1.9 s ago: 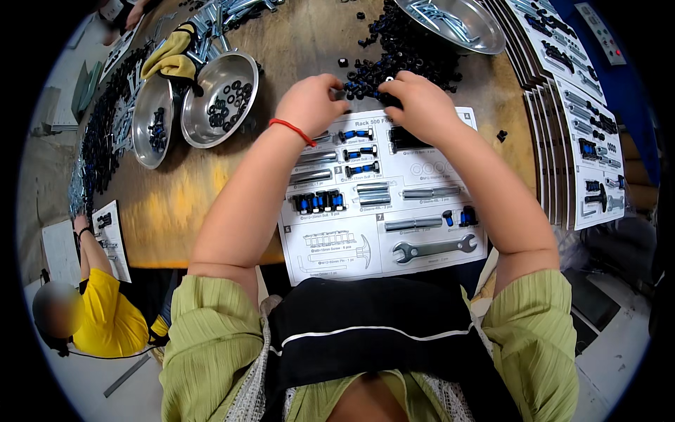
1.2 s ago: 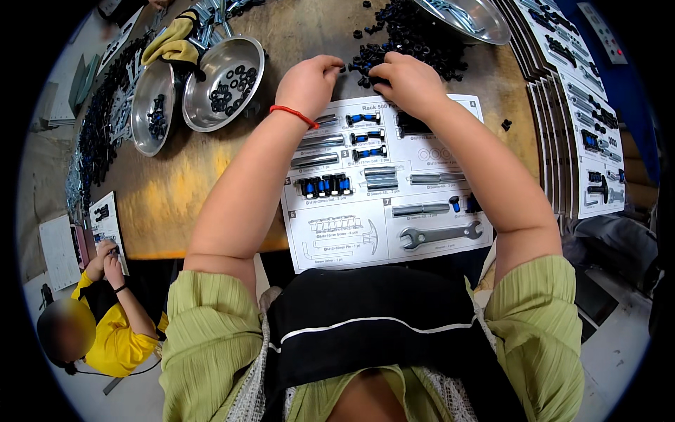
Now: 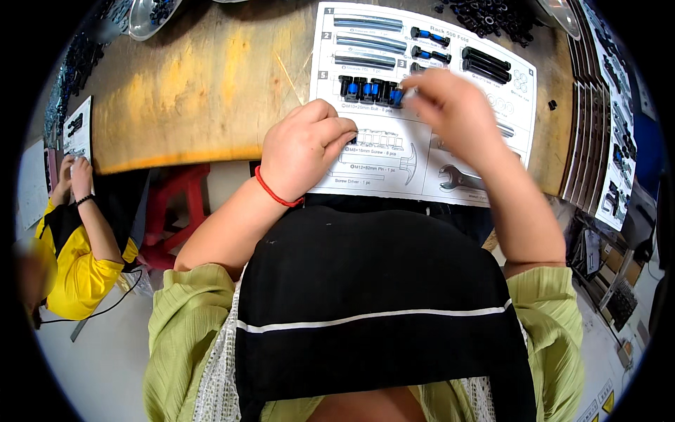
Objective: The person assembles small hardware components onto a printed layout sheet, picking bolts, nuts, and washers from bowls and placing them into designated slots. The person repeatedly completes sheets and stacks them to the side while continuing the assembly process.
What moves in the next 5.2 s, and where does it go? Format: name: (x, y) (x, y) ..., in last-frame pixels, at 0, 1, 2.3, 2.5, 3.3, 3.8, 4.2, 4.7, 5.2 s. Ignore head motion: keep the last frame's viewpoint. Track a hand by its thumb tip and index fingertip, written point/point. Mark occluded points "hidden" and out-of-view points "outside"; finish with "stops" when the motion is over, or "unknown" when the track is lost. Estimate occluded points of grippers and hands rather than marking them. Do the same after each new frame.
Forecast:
few short black and blue screws: (406, 95) (370, 138) (360, 129) stops
few short black and blue screws: hidden hidden (452, 9) (448, 6) (378, 141) (394, 140) (382, 145) (370, 125) (370, 125)
few short black and blue screws: hidden hidden (479, 24) (458, 11) (398, 142) (403, 147) (395, 143) (384, 128) (384, 128)
left hand: (348, 133)/(349, 127) (347, 152)/(347, 117) (449, 7)/(440, 4) (445, 1)/outside (371, 130)/(368, 129) (377, 150)/(383, 141) (376, 149)/(378, 131) (319, 122)/(298, 91) (281, 102)/(270, 89)
right hand: (407, 104)/(405, 93) (374, 155)/(370, 114) (472, 21)/(470, 20) (451, 18)/(462, 17) (412, 142)/(406, 138) (405, 151)/(401, 138) (397, 152)/(393, 129) (417, 137)/(419, 94) outside

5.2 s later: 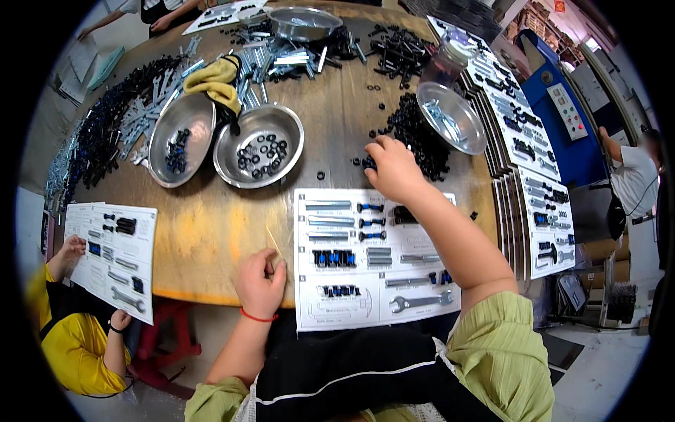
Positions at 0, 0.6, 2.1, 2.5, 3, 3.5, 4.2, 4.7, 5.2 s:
bunch of black T-handle pins: (399, 65) (400, 53) (320, 111) (335, 125) stops
black T-handle pin: hidden hidden hidden (373, 96) (379, 215) (338, 295) (343, 297) stops
silver hex key: hidden hidden hidden hidden hidden hidden hidden (442, 108) (320, 308)
left hand: (281, 265)/(274, 255) (283, 266)/(275, 257) (275, 264)/(273, 256) (274, 265)/(272, 258) (272, 272)/(270, 260) (313, 297)/(315, 287) (282, 261)/(278, 258) (283, 256)/(279, 255) (287, 257)/(284, 256)
right hand: (369, 170)/(370, 150) (375, 70)/(396, 65) (329, 124)/(328, 100) (372, 93)/(373, 88) (369, 215)/(376, 212) (350, 299)/(356, 295) (452, 131)/(455, 122) (441, 108)/(445, 103) (340, 310)/(336, 308)

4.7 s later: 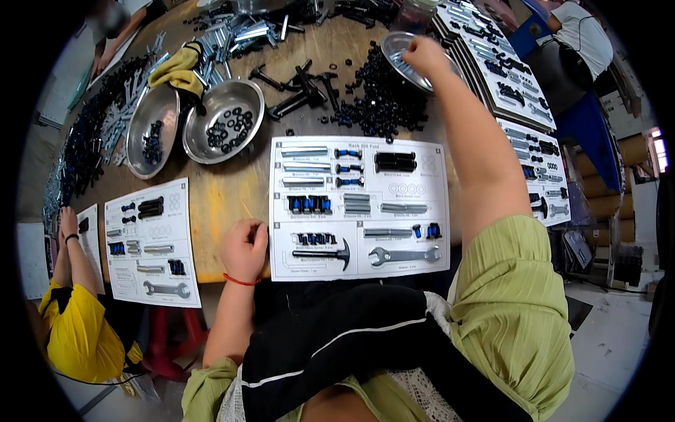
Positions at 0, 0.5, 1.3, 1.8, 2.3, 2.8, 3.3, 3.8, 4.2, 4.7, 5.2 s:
white printed parts layout sheet: (360, 208) (360, 208) (360, 208) (357, 205) (353, 222) stops
silver hex key: (405, 55) (297, 269) (308, 283) stops
pair of black nuts: hidden hidden hidden hidden hidden (380, 147) (374, 131) (371, 134) (404, 146) (429, 176) (429, 175)
pair of black nuts: hidden hidden hidden hidden hidden (289, 116) (325, 133) (325, 124) (335, 121) (337, 128) (334, 129)
left hand: (262, 227)/(259, 226) (265, 227)/(262, 226) (253, 230)/(243, 216) (287, 214)/(269, 190) (286, 240)/(270, 213) (297, 130)/(292, 117) (326, 140)/(319, 132) (317, 132)/(318, 111) (326, 135)/(334, 114) (332, 139)/(334, 124) (333, 141)/(326, 124)
right hand: (404, 56)/(409, 50) (321, 272)/(316, 270) (350, 241)/(350, 228) (440, 214)/(446, 196) (435, 229)/(441, 209) (372, 152)/(378, 145) (369, 144)/(366, 129) (369, 143)/(369, 133) (398, 157)/(398, 142) (422, 187)/(421, 171) (419, 186)/(419, 169)

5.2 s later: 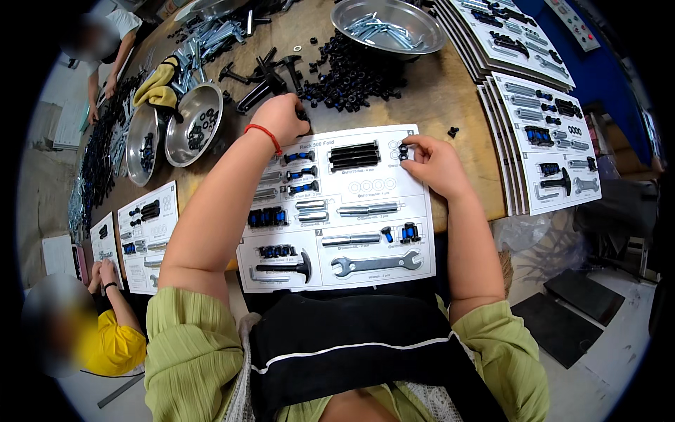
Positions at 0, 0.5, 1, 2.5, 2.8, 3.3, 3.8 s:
pair of black nuts: (302, 114) (397, 148) (392, 150) stops
few black washers: hidden hidden hidden (372, 161) (373, 186) stops
left hand: (303, 126)/(297, 109) (389, 159)/(389, 145) (248, 103)/(246, 96) (366, 166)/(361, 161) (361, 194)/(360, 185) (363, 226)/(359, 189) (370, 231)/(366, 190)
right hand: (404, 166)/(405, 146) (406, 161)/(406, 140) (421, 147)/(419, 137) (375, 164)/(376, 163) (384, 190)/(393, 188) (379, 222)/(380, 196) (381, 218)/(383, 190)

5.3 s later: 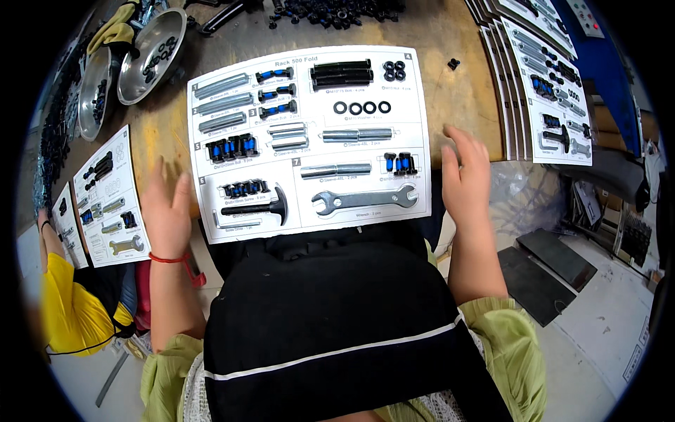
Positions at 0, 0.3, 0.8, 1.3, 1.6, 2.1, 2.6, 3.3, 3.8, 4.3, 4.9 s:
white printed parts layout sheet: (310, 140) (310, 139) (310, 137) (396, 92) (440, 93) (379, 91) (384, 84) (252, 118) stops
white printed parts layout sheet: (108, 200) (108, 200) (108, 200) (108, 200) (108, 200) (108, 200) (108, 200) (91, 208) (126, 189) (146, 177) (139, 187)
left hand: (183, 176)/(161, 157) (178, 154)/(192, 144) (190, 149)/(200, 137) (218, 78)/(244, 56) (314, 57)/(330, 47) (242, 90)/(260, 66) (238, 88)/(248, 72) (75, 204)/(69, 210) (86, 221)/(89, 220) (97, 208)/(103, 203) (110, 205)/(116, 197)
right hand: (445, 150)/(448, 129) (426, 161)/(431, 133) (440, 142)/(441, 112) (553, 122)/(548, 98) (557, 111)/(554, 100) (556, 125)/(554, 115) (537, 121)/(529, 110) (132, 24)/outside (149, 141)/(147, 114) (155, 182)/(153, 168) (179, 172)/(186, 151)

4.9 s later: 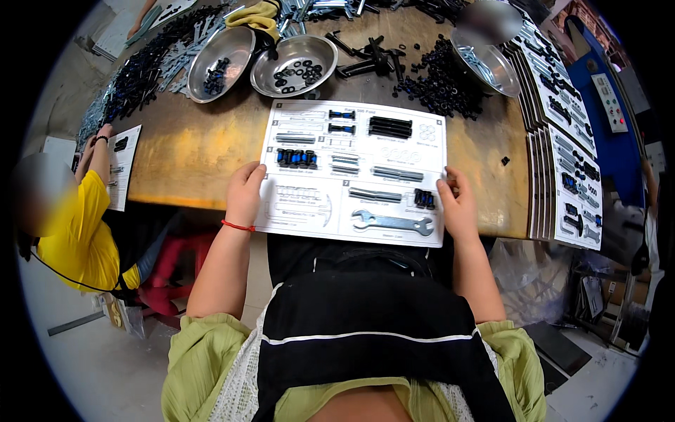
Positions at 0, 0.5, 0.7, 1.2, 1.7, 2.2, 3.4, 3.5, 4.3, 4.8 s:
white printed parts layout sheet: (353, 171) (404, 170) (412, 177) stops
few silver metal rods: hidden hidden hidden hidden (303, 10) (298, 35) (348, 127) (348, 130) (360, 123) (357, 136)
left hand: (261, 166)/(264, 164) (338, 186)/(330, 179) (324, 167)/(314, 163) (226, 64)/(224, 63) (309, 36)/(297, 36) (302, 47)/(296, 47) (347, 127)/(349, 116) (347, 128)/(349, 118) (356, 111)/(364, 107) (203, 58)/(201, 52)
right hand: (438, 184)/(444, 170) (502, 187)/(505, 182) (511, 188)/(508, 194) (512, 192)/(507, 201) (506, 195)/(504, 201) (499, 193)/(498, 200) (499, 184)/(498, 189) stops

